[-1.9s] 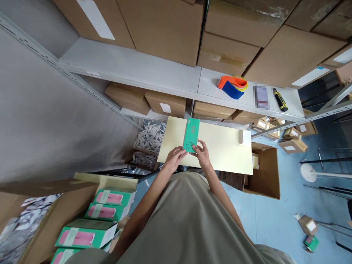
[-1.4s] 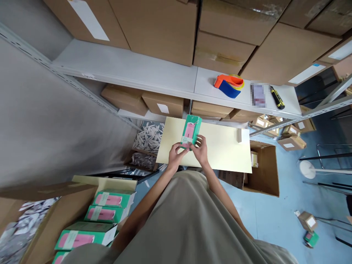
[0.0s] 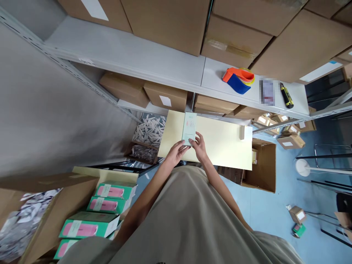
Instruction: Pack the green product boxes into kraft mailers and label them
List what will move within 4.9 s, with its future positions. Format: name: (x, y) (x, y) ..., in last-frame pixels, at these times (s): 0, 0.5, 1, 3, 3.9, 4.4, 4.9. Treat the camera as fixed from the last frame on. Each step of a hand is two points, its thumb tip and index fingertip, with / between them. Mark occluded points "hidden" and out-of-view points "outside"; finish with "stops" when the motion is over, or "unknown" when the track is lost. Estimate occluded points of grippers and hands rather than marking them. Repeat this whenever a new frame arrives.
green product box with pink bottle picture: (189, 129) (187, 128) (189, 132) (190, 142) (188, 141) (183, 142) (177, 126)
left hand: (186, 141)/(185, 140) (187, 145)/(177, 140) (186, 147)/(178, 143) (183, 137)/(182, 135) (192, 125)/(189, 119) (177, 135)/(173, 134) unknown
right hand: (190, 139)/(194, 133) (185, 138)/(195, 128) (195, 127)/(202, 116) (191, 150)/(191, 140) (193, 144)/(185, 151) (192, 140)/(189, 145) (177, 120)/(181, 116)

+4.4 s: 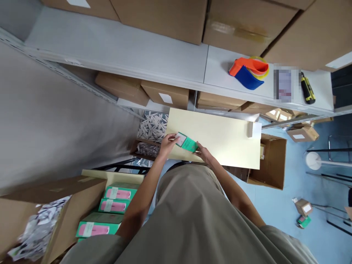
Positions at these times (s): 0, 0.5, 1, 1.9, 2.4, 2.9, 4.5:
green product box with pink bottle picture: (186, 143) (180, 125) stops
kraft mailer box with white label: hidden hidden hidden outside outside outside (221, 141)
right hand: (196, 140)/(193, 146) (179, 119)/(183, 114) (182, 128)/(186, 122) (156, 208)/(156, 199) outside outside (239, 147)/(235, 144)

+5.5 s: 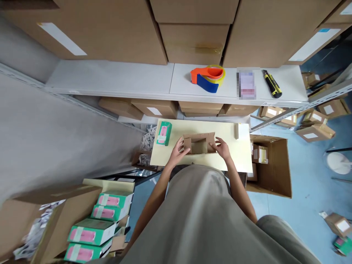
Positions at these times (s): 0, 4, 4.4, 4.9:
left hand: (190, 150)/(182, 137) (185, 137)/(189, 141) (183, 139)/(184, 142) (184, 139)/(180, 136)
right hand: (210, 143)/(214, 137) (211, 144)/(205, 142) (206, 139)/(203, 138) (202, 140)/(206, 137)

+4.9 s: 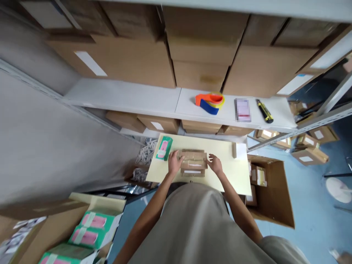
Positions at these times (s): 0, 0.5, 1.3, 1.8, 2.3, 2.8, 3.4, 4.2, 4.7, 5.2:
orange and blue tape dispenser: (210, 103) (210, 101) (202, 154) (197, 165) (197, 173) (198, 172) (204, 168) (210, 172) (212, 176) (212, 177)
left hand: (185, 155)/(181, 151) (197, 119)/(200, 110) (196, 169)/(195, 167) (192, 177)/(192, 174) (188, 171)/(188, 166) (187, 175)/(187, 166) (186, 183)/(186, 173) (185, 189)/(192, 183) (188, 196)/(193, 190) (186, 201)/(196, 187)
right hand: (203, 157)/(206, 154) (202, 106)/(207, 96) (198, 159)/(197, 154) (192, 172)/(195, 169) (195, 182)/(197, 174) (197, 183)/(202, 176) (206, 177)/(203, 173) (211, 178)/(207, 179) (212, 185)/(211, 184) (212, 187)/(212, 185)

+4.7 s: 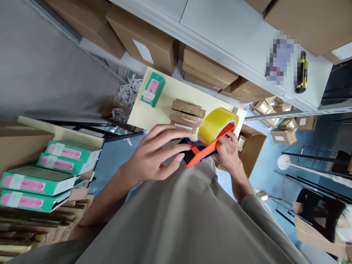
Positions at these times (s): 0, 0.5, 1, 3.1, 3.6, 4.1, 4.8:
orange and blue tape dispenser: (212, 137) (213, 139) (208, 140) (201, 145) (201, 141) (198, 118) (195, 118)
left hand: (183, 154)/(190, 150) (183, 161)/(200, 149) (185, 153)/(207, 139) (165, 170)/(192, 157) (157, 138)/(142, 99) (171, 108)/(166, 99) (171, 111)/(168, 106)
right hand: (208, 147)/(206, 145) (209, 149)/(209, 147) (207, 148)/(204, 149) (197, 159)/(200, 146) (196, 154)/(199, 140) (190, 120)/(199, 122) (188, 117)/(194, 119)

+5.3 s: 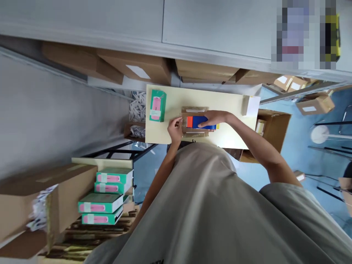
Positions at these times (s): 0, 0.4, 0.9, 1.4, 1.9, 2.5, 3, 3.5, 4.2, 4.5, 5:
kraft mailer box with white label: (196, 122) (196, 122) (196, 122) (196, 122) (196, 122) (196, 122) (196, 122) (196, 123) (200, 112) (198, 124) (200, 121)
orange and blue tape dispenser: (202, 122) (228, 123) (230, 126) (223, 128) (229, 120) (231, 79) (230, 23) (236, 21) stops
left hand: (181, 118)/(182, 118) (181, 118)/(182, 118) (182, 119)/(182, 118) (181, 120)/(183, 119) (218, 121)/(221, 117) (236, 121)/(243, 94) (233, 95)/(233, 68) unknown
right hand: (196, 130)/(204, 128) (223, 132)/(231, 130) (221, 134)/(230, 131) (220, 128)/(224, 133) (231, 122)/(228, 125) (233, 99)/(231, 90) (237, 34)/(240, 10) (205, 127)/(211, 124) (219, 128)/(216, 122) (216, 135)/(212, 134) (225, 121)/(218, 118)

